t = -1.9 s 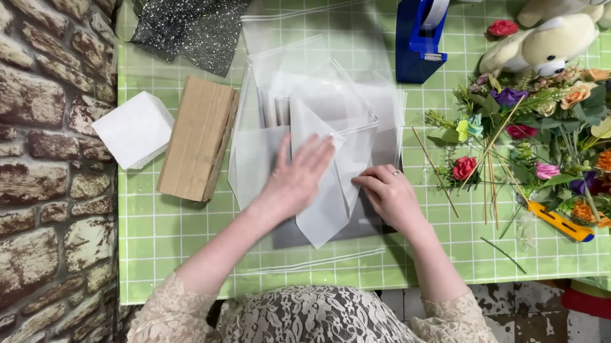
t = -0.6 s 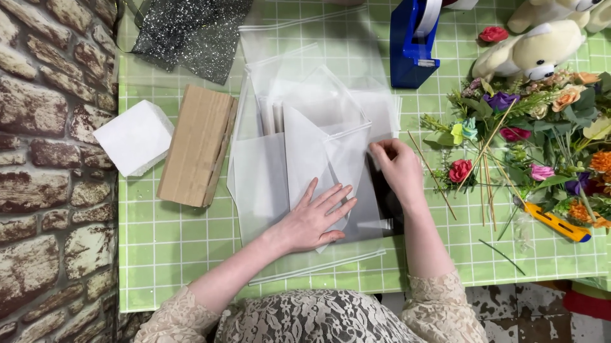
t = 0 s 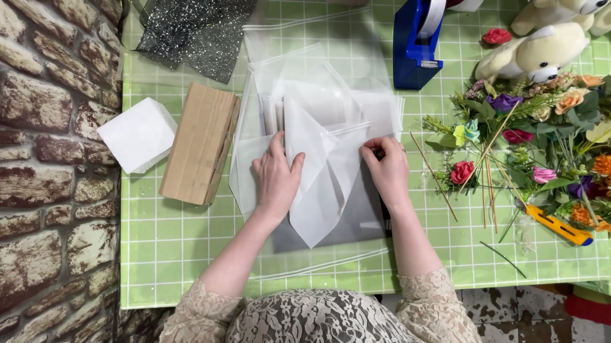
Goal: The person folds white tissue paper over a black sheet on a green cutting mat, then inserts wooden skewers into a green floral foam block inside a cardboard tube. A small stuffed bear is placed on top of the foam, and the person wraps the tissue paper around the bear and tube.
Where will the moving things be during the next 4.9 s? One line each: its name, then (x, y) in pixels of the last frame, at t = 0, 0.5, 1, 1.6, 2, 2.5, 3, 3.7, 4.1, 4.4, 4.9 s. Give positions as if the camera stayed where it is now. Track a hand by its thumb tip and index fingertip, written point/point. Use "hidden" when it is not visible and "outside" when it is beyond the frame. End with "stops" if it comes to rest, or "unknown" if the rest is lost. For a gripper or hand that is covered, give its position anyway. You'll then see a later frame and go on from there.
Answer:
folded translucent white wrapping sheet: (323, 157) (256, 96) (227, 102) (248, 106) stops
translucent white wrapping sheet: (355, 210) (326, 195) (361, 142) (327, 145) (340, 138) (331, 135) (335, 158) (341, 155) (340, 153) (334, 152) (330, 153)
left hand: (302, 156)/(282, 134) (238, 119)/(211, 99) (200, 118)/(170, 101) (250, 134)/(263, 119) (236, 155)/(289, 145) (274, 174)/(271, 158) (277, 192)/(272, 153) (313, 181)/(328, 163) (319, 175)/(327, 156) (313, 173)/(316, 143) (307, 168)/(315, 143)
right hand: (362, 149)/(368, 149) (364, 154)/(375, 154) (429, 135)/(436, 131) (427, 222)/(416, 218) (397, 203)/(370, 204) (412, 148)/(399, 142) (393, 124)/(408, 109) (379, 142)/(381, 143) (355, 159)/(353, 151) (357, 172)/(350, 146) (363, 169)/(349, 149)

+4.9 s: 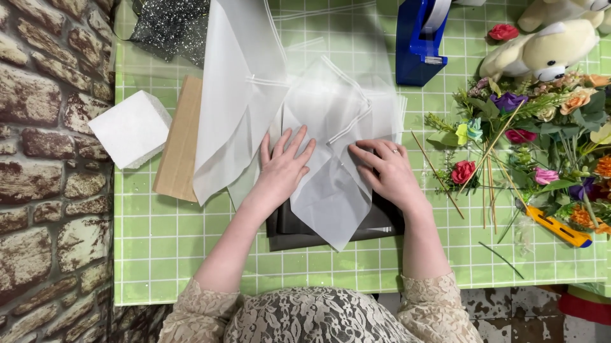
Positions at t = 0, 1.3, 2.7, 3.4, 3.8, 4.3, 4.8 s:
piece of clear tape: hidden hidden hidden hidden hidden (440, 57) (424, 83)
left hand: (306, 167)/(314, 142) (322, 152)/(322, 125) (342, 162)/(336, 131) stops
right hand: (362, 169)/(349, 148) (345, 158)/(339, 137) (338, 165)/(340, 135) (452, 65)/(450, 56) (432, 47)/(430, 55) (445, 54)/(446, 58) (423, 84)/(424, 90)

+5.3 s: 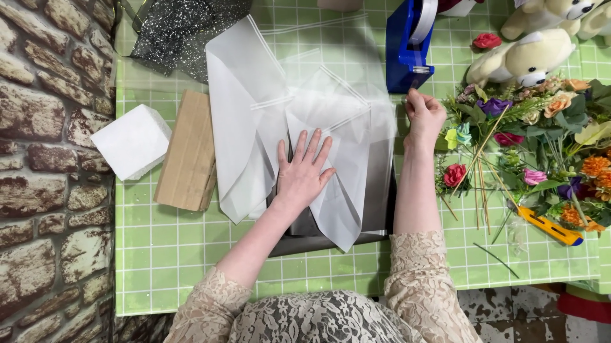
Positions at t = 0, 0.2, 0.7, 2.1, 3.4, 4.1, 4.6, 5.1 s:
translucent white wrapping sheet: (336, 157) (336, 157) (336, 156) (335, 157) (334, 157) (335, 159) (336, 158) (355, 161)
piece of clear tape: (412, 87) (408, 89) (360, 109) (324, 132) (329, 130) (329, 130) (329, 130) hidden
left hand: (336, 168)/(330, 139) (336, 167)/(330, 138) (338, 169)/(331, 138) (335, 170)/(329, 141) (342, 182)/(330, 140) (349, 181)/(330, 140) (359, 195)/(328, 141) (370, 205)/(351, 151)
right hand: (410, 91)/(412, 94) (405, 96)/(409, 97) (364, 106)/(363, 101) (329, 130)/(328, 128) (345, 146)/(346, 143) (362, 182)/(360, 127) (360, 185)/(364, 119) (336, 151)/(324, 141)

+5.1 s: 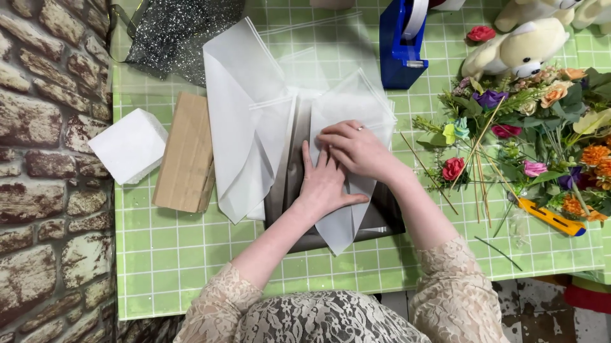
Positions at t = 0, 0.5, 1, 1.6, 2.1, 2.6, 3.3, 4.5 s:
translucent white wrapping sheet: (351, 157) (346, 151) (340, 149) (342, 147) (350, 145) (353, 140) (357, 122) (316, 102)
cardboard tube with green floral foam: (185, 153) (185, 153) (185, 153) (185, 153) (193, 132) (164, 127) (284, 142) (327, 160)
wooden skewer: (475, 142) (475, 142) (475, 142) (475, 142) (475, 142) (475, 142) (475, 142) (530, 146)
left hand: (368, 201)/(348, 148) (355, 235)/(347, 188) (356, 231)/(347, 183) (328, 189)/(322, 164) (217, 164)/(163, 127) (193, 148)/(112, 127) (292, 195)/(240, 133) (327, 192)/(286, 150)
right hand: (332, 147)/(320, 138) (327, 155)/(312, 131) (379, 118)/(375, 107) (372, 158)/(374, 153) (388, 153)/(391, 147) (392, 154)/(395, 145) (383, 157)/(397, 138) (515, 149)/(518, 147)

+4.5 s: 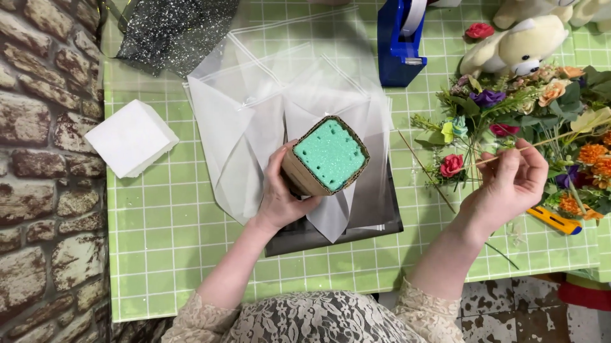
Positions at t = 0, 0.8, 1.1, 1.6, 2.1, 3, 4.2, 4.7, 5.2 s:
cardboard tube with green floral foam: (325, 160) (334, 152) (327, 154) (330, 151) (324, 154) (336, 148) stops
wooden skewer: (530, 147) (438, 98) (354, 86) (350, 94) (332, 126) (327, 119) stops
wooden skewer: (426, 172) (426, 172) (426, 172) (426, 172) (426, 172) (426, 172) (414, 153) (472, 121) (465, 113)
left hand: (324, 193)/(283, 150) (333, 185)/(292, 149) (334, 183)/(293, 146) (327, 184)/(295, 144) (327, 185)/(295, 145) (329, 183)/(296, 142) stops
right hand: (514, 149)/(518, 147) (362, 131)/(369, 124) (323, 136)/(322, 129) (335, 110)/(336, 99) (322, 141)/(327, 143) (389, 121)/(391, 112) (416, 142)/(422, 144) (448, 140)/(454, 130) (354, 160)/(359, 155)

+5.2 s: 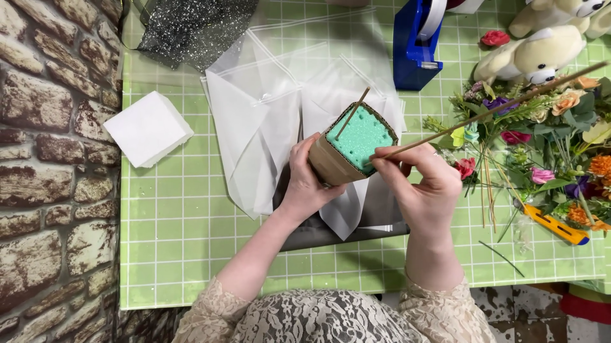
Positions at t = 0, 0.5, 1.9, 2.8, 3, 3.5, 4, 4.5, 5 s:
cardboard tube with green floral foam: (351, 145) (350, 146) (354, 141) (363, 139) stops
wooden skewer: (352, 113) (352, 113) (352, 113) (376, 109) (372, 113) (374, 107) (374, 107) (381, 118) (370, 111)
wooden skewer: (487, 113) (460, 124) (398, 145) (392, 153) (392, 153) (426, 131) (408, 144) stops
left hand: (344, 181)/(313, 139) (342, 183)/(311, 139) (344, 180)/(316, 135) (355, 179)/(323, 134) (354, 179)/(323, 134) (358, 174)/(325, 132) (355, 175)/(328, 129) (358, 175)/(327, 134) (356, 174)/(324, 134)
right hand: (371, 157)/(377, 152) (390, 146)/(397, 143) (378, 149)/(383, 150) (415, 94)/(399, 79) (415, 111)/(387, 94) (464, 113)/(473, 105) (410, 113)/(416, 91) (409, 104)/(404, 102) (417, 132)/(420, 134)

